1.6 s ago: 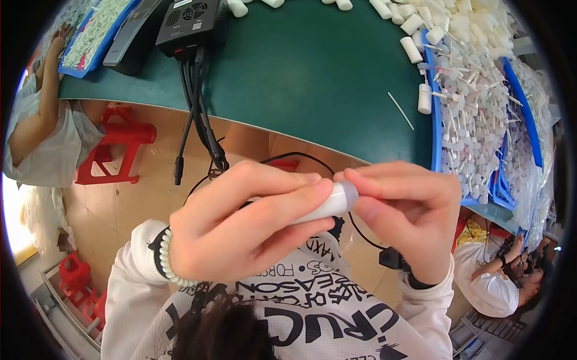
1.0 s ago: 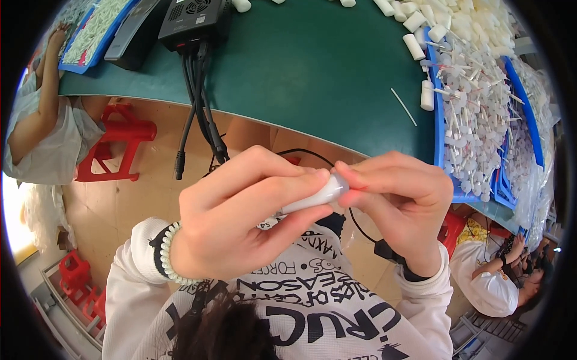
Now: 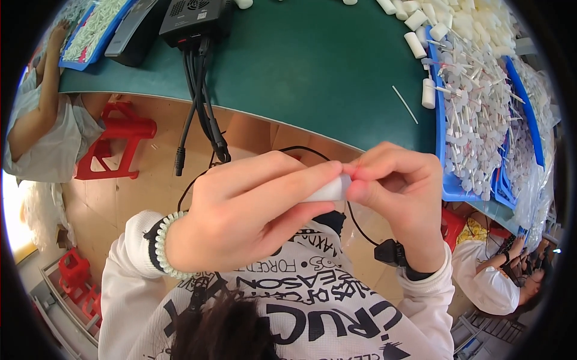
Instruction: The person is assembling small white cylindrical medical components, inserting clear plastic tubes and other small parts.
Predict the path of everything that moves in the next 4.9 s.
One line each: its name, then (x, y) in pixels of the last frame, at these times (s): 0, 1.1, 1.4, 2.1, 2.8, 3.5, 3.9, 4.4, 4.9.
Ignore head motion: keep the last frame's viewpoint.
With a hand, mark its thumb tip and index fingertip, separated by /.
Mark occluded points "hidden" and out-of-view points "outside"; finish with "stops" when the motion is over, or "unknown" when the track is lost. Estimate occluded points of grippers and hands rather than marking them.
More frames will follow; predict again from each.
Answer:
assembled white cylinder in clear tube with grey cap: (325, 190) (349, 216) (358, 207) hidden hidden hidden hidden hidden hidden
white foam cylinder: hidden hidden hidden hidden hidden (399, 37) (347, 96) (332, 108) (351, 131)
grey cap with white stem and red wires: hidden hidden hidden hidden (491, 154) (527, 168) (464, 166) (423, 131) (399, 147)
left hand: (313, 208)/(332, 165) (338, 229)/(359, 203) (330, 234)/(348, 194) (335, 213)/(354, 175) (269, 7)/outside (392, 53)/(408, 4) (362, 126)/(363, 67) (332, 116)/(365, 94) (353, 155)/(373, 138)
right hand: (349, 192)/(350, 174) (344, 228)/(350, 207) (354, 209)/(362, 204) (478, 138)/(484, 136) (484, 142)/(491, 146) (522, 164)/(541, 160) (439, 182)/(481, 151) (414, 148)/(428, 120) (375, 168)/(406, 132)

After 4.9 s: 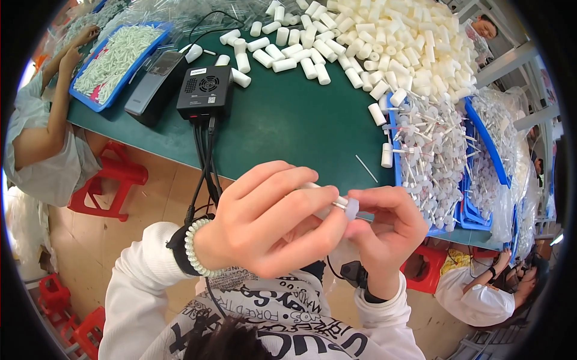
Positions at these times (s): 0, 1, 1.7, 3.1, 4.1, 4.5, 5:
white foam cylinder: (317, 200) (221, 158) (211, 163) (296, 201) (290, 216) (293, 231) (307, 236)
grey cap with white stem and red wires: (349, 207) (234, 149) hidden (271, 203) (313, 211) (319, 229) (320, 231)
clear plastic tube: hidden hidden (306, 83) (337, 204) (290, 216) (290, 231) (307, 236)
left hand: (320, 214)/(329, 205) (205, 160)/(239, 135) (186, 144)/(196, 147) (290, 212)/(294, 192) (293, 227)/(302, 195) (301, 242)/(302, 211) (303, 246)/(311, 221)
right hand: (333, 222)/(355, 197) (265, 16)/(266, 15) (312, 103)/(311, 69) (328, 215)/(326, 189) (319, 222)/(323, 196) (319, 239)/(324, 218) (320, 237)/(320, 223)

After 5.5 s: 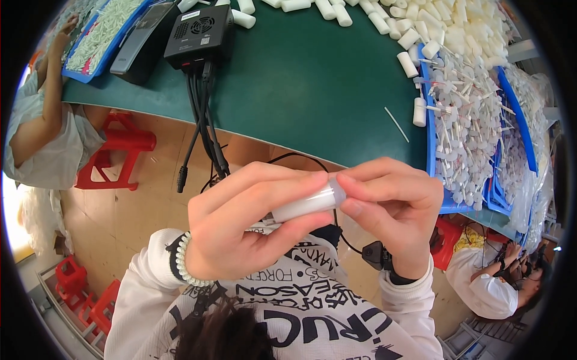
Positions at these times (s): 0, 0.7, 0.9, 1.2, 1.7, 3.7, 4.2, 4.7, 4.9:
white foam cylinder: (303, 204) (306, 187) (311, 197) (312, 199) (309, 192) hidden hidden hidden hidden
grey cap with white stem and red wires: (336, 192) (338, 180) (343, 189) (332, 190) (343, 186) hidden hidden hidden hidden
clear plastic tube: (301, 205) (305, 188) (309, 197) (312, 199) (307, 192) hidden hidden hidden hidden
white foam cylinder: (343, 15) (343, 15) (343, 15) (343, 15) (343, 15) (343, 15) (343, 15) (343, 15) (336, 47)
grey cap with white stem and red wires: hidden hidden hidden hidden hidden hidden (471, 141) (470, 112) (457, 127)
left hand: (313, 214)/(316, 172) (323, 205)/(322, 164) (323, 212)/(328, 167) (312, 211)/(323, 171) (327, 203)/(336, 175) unknown
right hand: (343, 206)/(340, 186) (341, 193)/(341, 171) (349, 195)/(350, 176) (336, 197)/(337, 188) (349, 190)/(349, 182) (464, 162)/(469, 147) (466, 145)/(474, 134) (472, 126)/(468, 107) (332, 23)/(339, 21)

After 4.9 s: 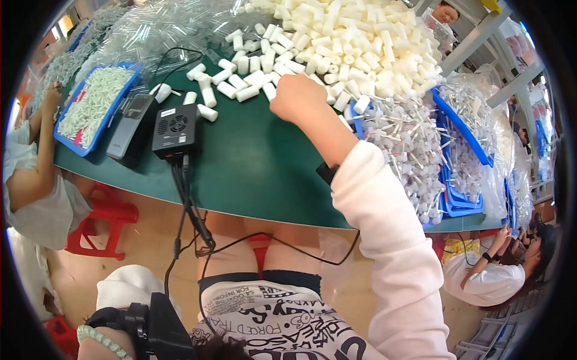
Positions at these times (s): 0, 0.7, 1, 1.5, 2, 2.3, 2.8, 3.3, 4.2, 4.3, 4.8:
white foam cylinder: (275, 128) (272, 211) (268, 211) (282, 227) (272, 221) (268, 217) (217, 215) (242, 203) (285, 222) stops
grey cap with white stem and red wires: (379, 171) (330, 232) (337, 242) (328, 226) (288, 219) (270, 206) (200, 213) (187, 216) (223, 227) (227, 228) (247, 234)
clear plastic tube: hidden hidden hidden hidden hidden hidden hidden (259, 62) (317, 223) (313, 223) (310, 224)
right hand: (274, 104)/(281, 100) (324, 237)/(320, 206) (337, 250)/(325, 232) (332, 223)/(324, 209) (293, 209)/(290, 215) (263, 210)/(269, 208) (224, 51)/(234, 49) (249, 71)/(248, 51) (325, 234)/(310, 201) (318, 238)/(301, 204) (314, 235)/(298, 208)

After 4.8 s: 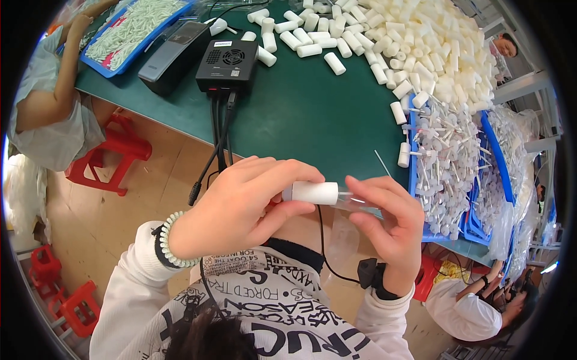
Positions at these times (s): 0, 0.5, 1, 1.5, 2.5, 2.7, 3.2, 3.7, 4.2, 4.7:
white foam cylinder: (315, 193) (314, 195) (318, 197) (316, 218) (322, 219) (326, 213) (320, 232) (317, 242) (324, 246) (316, 239)
grey cap with white stem and red wires: (288, 192) (288, 187) (289, 198) (290, 210) (339, 219) (344, 210) (346, 230) (345, 241) (348, 243) (345, 237)
clear plastic tube: (357, 200) (349, 202) (350, 201) (341, 223) (322, 219) (326, 213) (319, 232) (316, 242) (323, 246) (313, 239)
left hand: (299, 207)/(312, 181) (291, 203)/(310, 185) (294, 208)/(317, 185) (298, 240)/(303, 205) (323, 232)/(336, 204) (320, 223)/(335, 196) (317, 246)/(331, 209) (315, 252)/(326, 220) (318, 254)/(334, 228) (316, 254)/(325, 220)
right hand: (354, 213)/(353, 179) (358, 202)/(341, 183) (359, 206)/(347, 179) (338, 231)/(328, 201) (336, 232)/(343, 206) (337, 222)/(346, 198) (340, 239)/(348, 225) (337, 249)/(349, 239) (339, 255)/(354, 240) (343, 257)/(350, 233)

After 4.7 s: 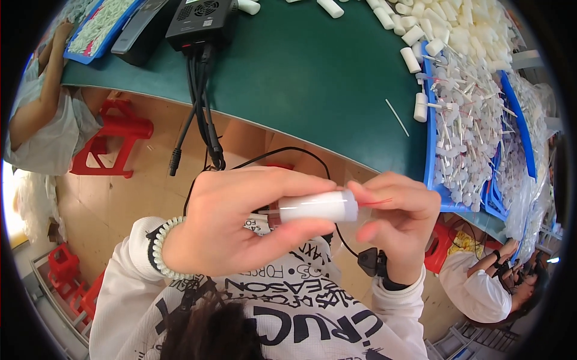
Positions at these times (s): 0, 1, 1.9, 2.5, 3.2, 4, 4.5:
white foam cylinder: (312, 208) (318, 205) (322, 201) (319, 193) (311, 207) (311, 226) (319, 224)
grey cap with white stem and red wires: (350, 205) (343, 202) (346, 194) (339, 184) (340, 203) (340, 223) (346, 220)
clear plastic tube: (308, 209) (318, 205) (322, 201) (319, 193) (311, 207) (311, 226) (319, 224)
left hand: (313, 227)/(323, 183) (321, 201)/(323, 207) (306, 220)/(319, 186) (310, 212)/(319, 181) (302, 224)/(313, 201) (301, 247)/(309, 218) (309, 248)/(317, 210)
right hand: (348, 232)/(357, 200) (343, 213)/(358, 197) (359, 204)/(353, 188) (349, 199)/(345, 178) (345, 222)/(343, 189) (342, 243)/(343, 217) (350, 239)/(354, 219)

